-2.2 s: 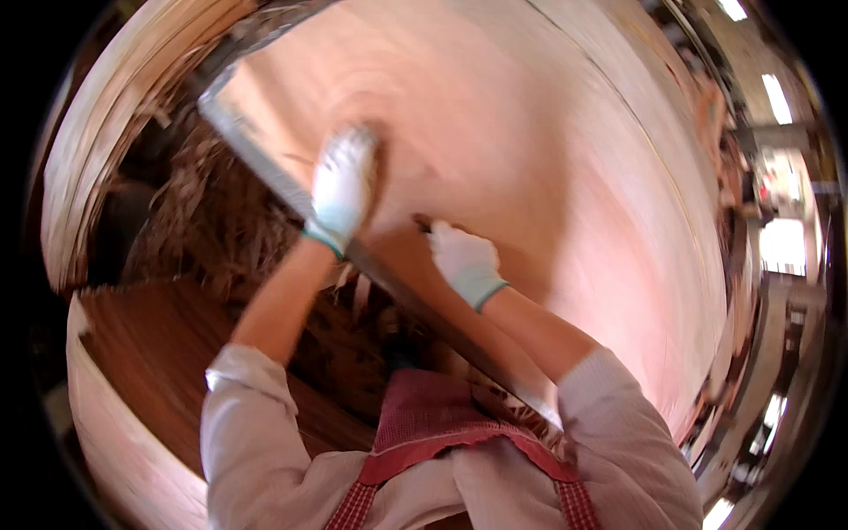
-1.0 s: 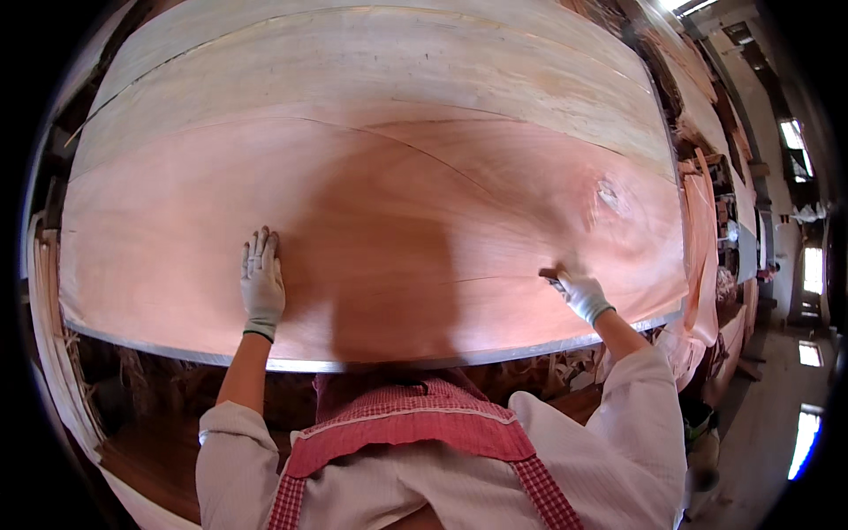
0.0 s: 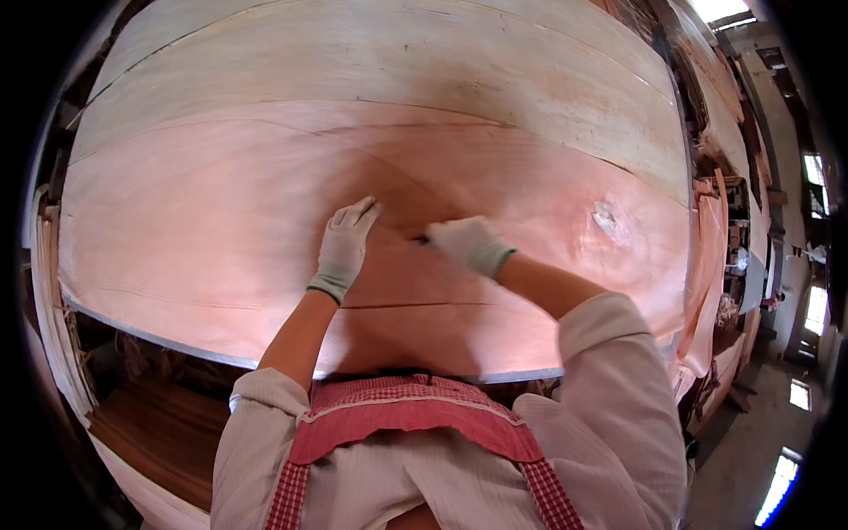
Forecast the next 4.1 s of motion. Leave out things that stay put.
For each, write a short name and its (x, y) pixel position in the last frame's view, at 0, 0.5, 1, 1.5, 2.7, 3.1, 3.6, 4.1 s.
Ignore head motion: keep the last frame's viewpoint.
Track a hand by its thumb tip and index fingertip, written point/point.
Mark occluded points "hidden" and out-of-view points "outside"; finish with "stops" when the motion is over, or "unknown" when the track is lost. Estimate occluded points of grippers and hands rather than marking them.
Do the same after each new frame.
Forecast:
small black knife: (421, 240) (544, 122) (573, 145) (590, 371) (610, 360) (658, 406) outside hidden
pink wood veneer piece: (556, 212) (531, 202) (511, 186) (524, 279) (479, 325) (449, 299) (457, 249) (402, 190)
left hand: (363, 225)/(378, 202) (361, 230)/(375, 208) (366, 232)/(379, 210) (361, 223)/(372, 205) (370, 223)/(379, 203) (229, 320)/(212, 298) (218, 430)/(216, 419) (146, 424)/(137, 408)
right hand: (449, 238)/(451, 234) (531, 137)/(538, 128) (569, 150)/(574, 143) (584, 365)/(593, 360) (605, 361)/(612, 352) (646, 408)/(659, 400) outside unknown

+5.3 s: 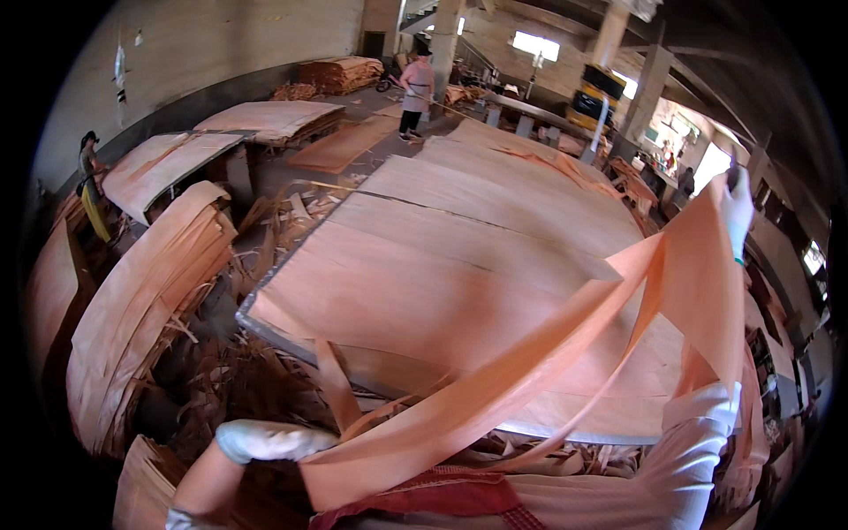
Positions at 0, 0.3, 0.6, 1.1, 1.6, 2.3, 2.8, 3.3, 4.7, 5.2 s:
small black knife: (733, 175) (579, 86) (408, 29) hidden hidden (111, 278) (193, 299) (201, 318) (471, 393) (431, 384)
pink wood veneer piece: (556, 344) (356, 298) (248, 258) (196, 176) (109, 149) (135, 249) (149, 239) (142, 230) (201, 232) (201, 232)
left hand: (308, 434)/(344, 449) (178, 502)/(203, 463) (205, 425)/(222, 398) (180, 338)/(193, 333) (77, 239)/(80, 225) (103, 303)/(96, 278) (157, 282)/(156, 260) (117, 222)/(120, 223) (288, 312)/(297, 304) (451, 223)/(458, 216)
right hand: (725, 173)/(729, 169) (573, 102)/(582, 87) (409, 37)/(420, 20) (298, 39)/(308, 35) (167, 90)/(167, 85) (112, 280)/(111, 280) (187, 301)/(191, 305) (196, 316)/(197, 323) (502, 372)/(500, 372) (449, 365)/(442, 363)

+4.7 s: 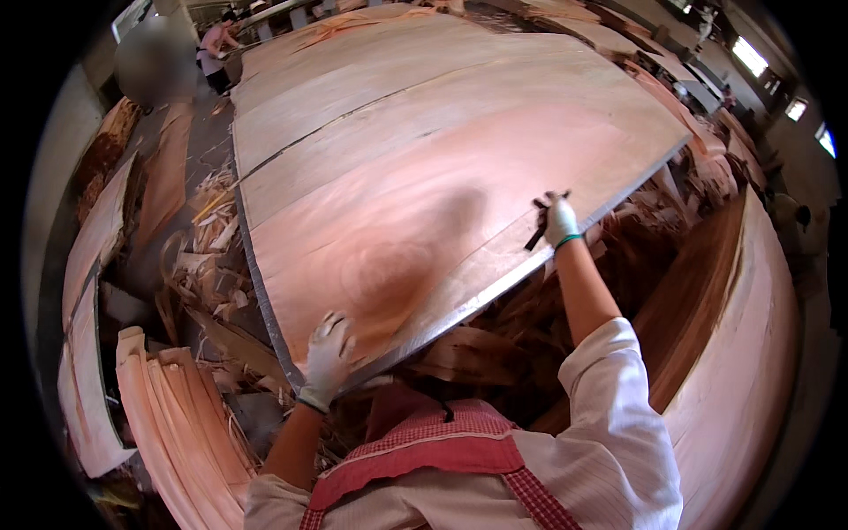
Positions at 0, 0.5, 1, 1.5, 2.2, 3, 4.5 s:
small black knife: (541, 225) (514, 247) (568, 200) (532, 44) (598, 152) (656, 185) (628, 139)
white paper tape strip: hidden outside outside outside (560, 38) (634, 148) (630, 137)
left hand: (353, 338)/(347, 322) (405, 105)/(399, 97) outside (510, 56)/(510, 58) outside (617, 141)/(621, 144) (611, 139)/(610, 133)
right hand: (549, 190)/(543, 192) (512, 220)/(498, 226) (562, 178)/(550, 185) (519, 29)/(509, 30) (591, 150)/(589, 154) (653, 186)/(649, 178) (625, 140)/(626, 143)

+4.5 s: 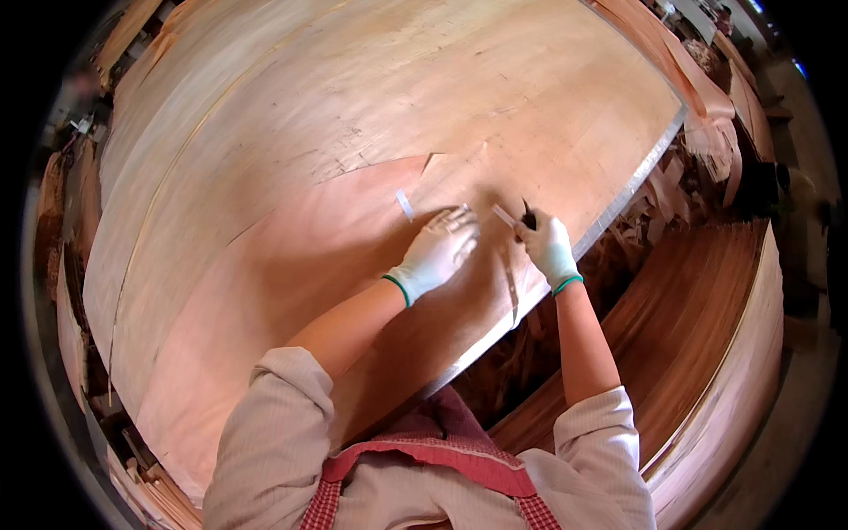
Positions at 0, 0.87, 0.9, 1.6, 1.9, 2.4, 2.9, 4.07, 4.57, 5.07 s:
small black knife: (529, 219) hidden hidden (301, 470) (251, 493) (237, 479) (271, 468) (341, 404) (403, 356) (297, 453)
white paper tape strip: (509, 258) (552, 351) (543, 363) (278, 507) (238, 515) (221, 502) (254, 494) (313, 431) (373, 411) (249, 486)
left hand: (465, 243)/(470, 219) (311, 377)/(298, 355) (311, 395)/(296, 375) (226, 490)/(213, 488) (235, 497)/(218, 491) (230, 494)/(221, 493) (259, 485)/(241, 473) (324, 416)/(314, 395) (373, 375)/(370, 348) (270, 465)/(274, 452)
right hand: (514, 227)/(520, 229) (703, 261)/(698, 242) (710, 260)/(706, 238) (295, 476)/(305, 467) (249, 497)/(252, 489) (237, 486)/(241, 479) (267, 471)/(274, 470) (326, 404)/(335, 399) (384, 364)/(391, 359) (291, 450)/(288, 445)

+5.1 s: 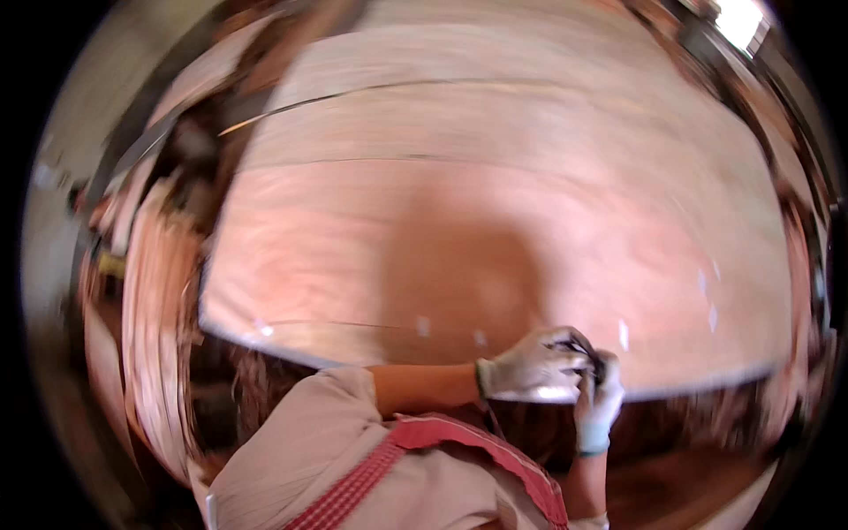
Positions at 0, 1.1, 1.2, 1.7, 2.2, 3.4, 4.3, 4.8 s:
small black knife: (596, 368) (286, 228) (283, 221) (302, 189) (368, 189) (505, 235) (570, 221) (575, 224)
white paper tape strip: (580, 364) (273, 217) (271, 210) (293, 191) (355, 186) (488, 199) (557, 204) (563, 195)
left hand: (578, 362)/(587, 353) (260, 185)/(260, 185) (259, 180)/(258, 178) (265, 178)/(260, 168) (342, 149)/(332, 132) (486, 154)/(483, 148) (573, 155)/(562, 133) (549, 152)/(546, 126)
right hand: (590, 363)/(591, 357) (278, 228)/(281, 233) (275, 222)/(278, 227) (295, 192)/(300, 196) (354, 189)/(358, 194) (494, 223)/(491, 230) (563, 213)/(561, 219) (565, 214)/(562, 219)

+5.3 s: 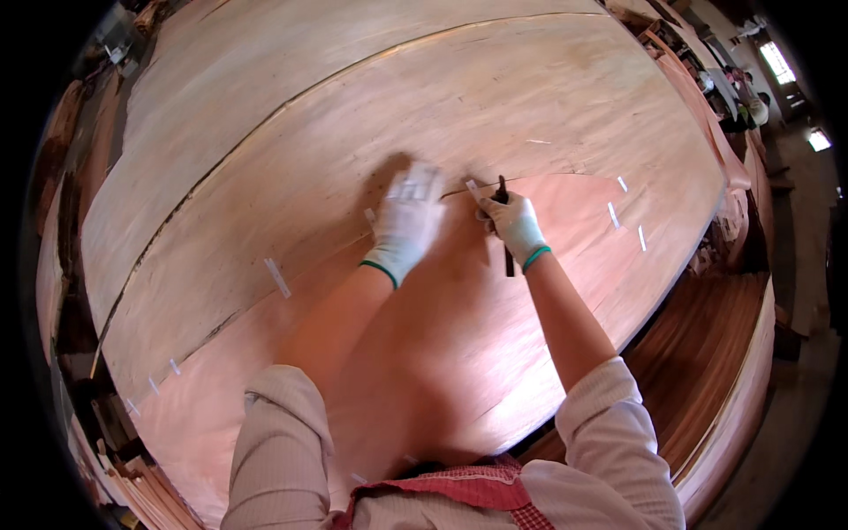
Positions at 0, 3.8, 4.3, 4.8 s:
left hand: (445, 208)/(436, 172) (116, 440)/(119, 434) (77, 326)/(80, 320) (104, 224)/(97, 217)

